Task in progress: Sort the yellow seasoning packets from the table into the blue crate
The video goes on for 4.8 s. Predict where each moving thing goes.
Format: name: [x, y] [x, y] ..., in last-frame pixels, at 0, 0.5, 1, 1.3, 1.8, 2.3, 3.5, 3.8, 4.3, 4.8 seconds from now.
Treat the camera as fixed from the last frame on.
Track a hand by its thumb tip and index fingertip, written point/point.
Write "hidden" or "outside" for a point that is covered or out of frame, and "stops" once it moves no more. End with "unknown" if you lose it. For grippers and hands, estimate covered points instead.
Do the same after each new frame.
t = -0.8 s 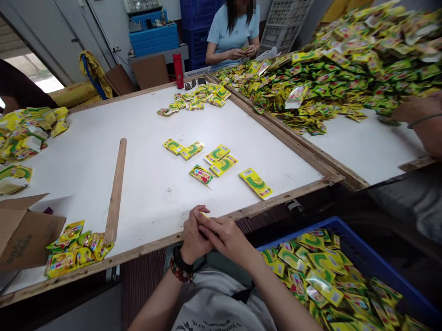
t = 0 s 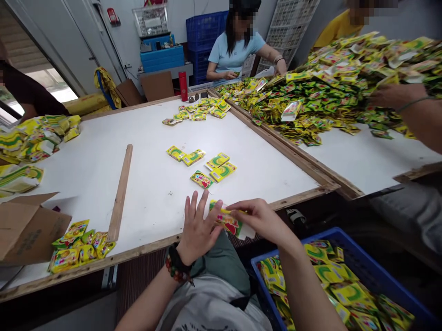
yellow seasoning packet: [228, 221] [214, 221] [206, 228] [203, 223] [218, 226] hidden hidden hidden hidden hidden
yellow seasoning packet with red and green print: [202, 179] [202, 179] [202, 179] [202, 179] [202, 179] [205, 184] [213, 227] [213, 229] [204, 224] hidden
left hand: [218, 223]/[220, 203] [222, 227]/[209, 212] [214, 234]/[201, 221] [215, 233]/[203, 213] [223, 246]/[207, 204] [200, 191]/[210, 182] [218, 235]/[210, 213] [220, 239]/[214, 220] [218, 233]/[212, 220] [227, 201]/[228, 187]
right hand: [233, 209]/[224, 206] [223, 211]/[217, 194] [208, 225]/[198, 213] [205, 226]/[197, 211] [224, 216]/[221, 205] [245, 217]/[244, 211] [206, 233]/[204, 220] [213, 225]/[204, 217] [202, 229]/[195, 212] [290, 254]/[285, 244]

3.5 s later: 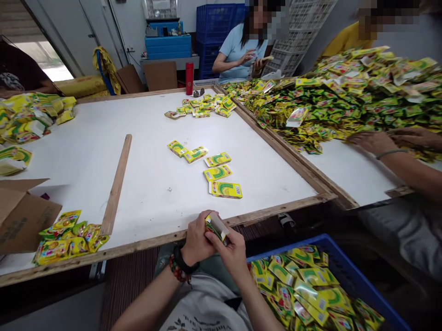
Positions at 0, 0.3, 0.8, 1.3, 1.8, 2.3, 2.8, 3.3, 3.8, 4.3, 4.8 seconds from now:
yellow seasoning packet with red and green print: [216, 228] [217, 230] [207, 224] hidden hidden hidden hidden hidden hidden hidden hidden
yellow seasoning packet: [225, 189] [225, 189] [225, 189] [230, 189] [214, 206] [214, 224] [211, 224] hidden hidden hidden hidden
yellow seasoning packet: [218, 173] [218, 173] [218, 173] [218, 173] [218, 173] [218, 173] [218, 173] [218, 173] [229, 205] [219, 222] [220, 223]
left hand: [218, 235]/[212, 213] [219, 239]/[214, 219] [218, 233]/[213, 220] [229, 201]/[231, 187] [226, 209]/[214, 183] [221, 228]/[211, 216] [221, 230]/[211, 214] [229, 195]/[226, 182] [216, 209]/[223, 204] [217, 223]/[202, 202] [221, 231]/[213, 209]
right hand: [207, 233]/[205, 219] [216, 226]/[206, 217] [204, 229]/[198, 211] [285, 257]/[281, 247] [223, 215]/[215, 199] [216, 217]/[208, 210] [209, 220]/[204, 208] [272, 251]/[270, 241] [238, 216]/[240, 199] [217, 214]/[208, 210] [214, 217]/[210, 208]

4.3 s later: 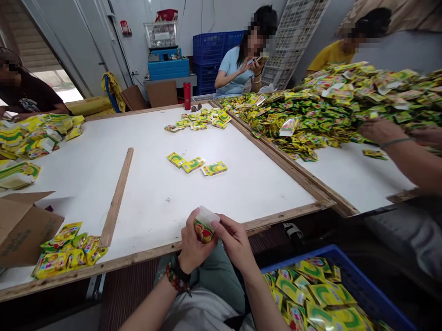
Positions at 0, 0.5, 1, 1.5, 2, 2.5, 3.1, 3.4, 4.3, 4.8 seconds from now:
yellow seasoning packet: [205, 226] [211, 231] [221, 245] hidden hidden hidden hidden hidden hidden hidden
yellow seasoning packet: [193, 165] [193, 165] [193, 165] [197, 171] [203, 234] [205, 239] [203, 232] [199, 229] hidden hidden
yellow seasoning packet: [175, 159] [175, 159] [175, 159] [175, 159] [175, 159] [175, 159] [175, 159] [175, 159] [183, 166] [191, 228]
left hand: [213, 233]/[197, 211] [217, 241]/[209, 218] [225, 251]/[225, 227] [203, 172]/[201, 169] [210, 243]/[198, 217] [210, 244]/[206, 232] [212, 241]/[201, 218] [210, 239]/[198, 217] [183, 173]/[183, 162] [202, 236]/[192, 214]
right hand: [210, 222]/[202, 218] [209, 226]/[205, 216] [233, 246]/[224, 230] [252, 256]/[247, 241] [211, 221]/[219, 241] [204, 233]/[204, 234] [200, 230]/[197, 216] [196, 232]/[191, 215] unknown

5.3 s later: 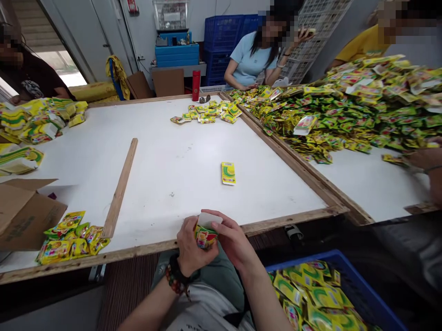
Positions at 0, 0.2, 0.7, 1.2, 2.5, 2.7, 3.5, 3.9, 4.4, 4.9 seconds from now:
yellow seasoning packet: [206, 234] [205, 231] [202, 224] [209, 234] hidden hidden hidden hidden hidden hidden
yellow seasoning packet: [228, 173] [228, 173] [228, 173] [228, 173] [228, 173] [228, 173] [228, 173] [228, 173] [208, 169] [216, 215]
yellow seasoning packet with red and green print: hidden hidden hidden [241, 174] [216, 227] [215, 229] [215, 227] [221, 230] hidden hidden
left hand: [210, 237]/[198, 217] [209, 239]/[199, 216] [210, 238]/[197, 213] [210, 241]/[204, 218] [217, 230]/[208, 206] [221, 238]/[211, 215] [223, 238]/[214, 223] [218, 237]/[215, 229] [200, 175]/[211, 163] [216, 219]/[206, 188]
right hand: [212, 221]/[205, 211] [206, 225]/[202, 212] [199, 229]/[196, 216] [202, 236]/[196, 218] unknown

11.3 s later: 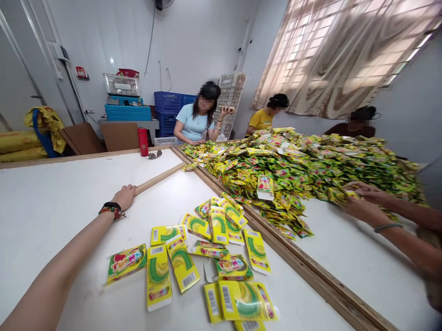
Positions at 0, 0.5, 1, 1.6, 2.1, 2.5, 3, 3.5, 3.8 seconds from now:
wooden stick: [153, 181] [156, 213] [110, 293] outside hidden hidden hidden hidden hidden
bunch of yellow seasoning packets: [207, 253] [206, 256] [201, 323] [191, 315] hidden hidden hidden hidden hidden
left hand: [137, 191]/[137, 191] [132, 223]/[137, 217] [65, 330]/[81, 303] outside unknown

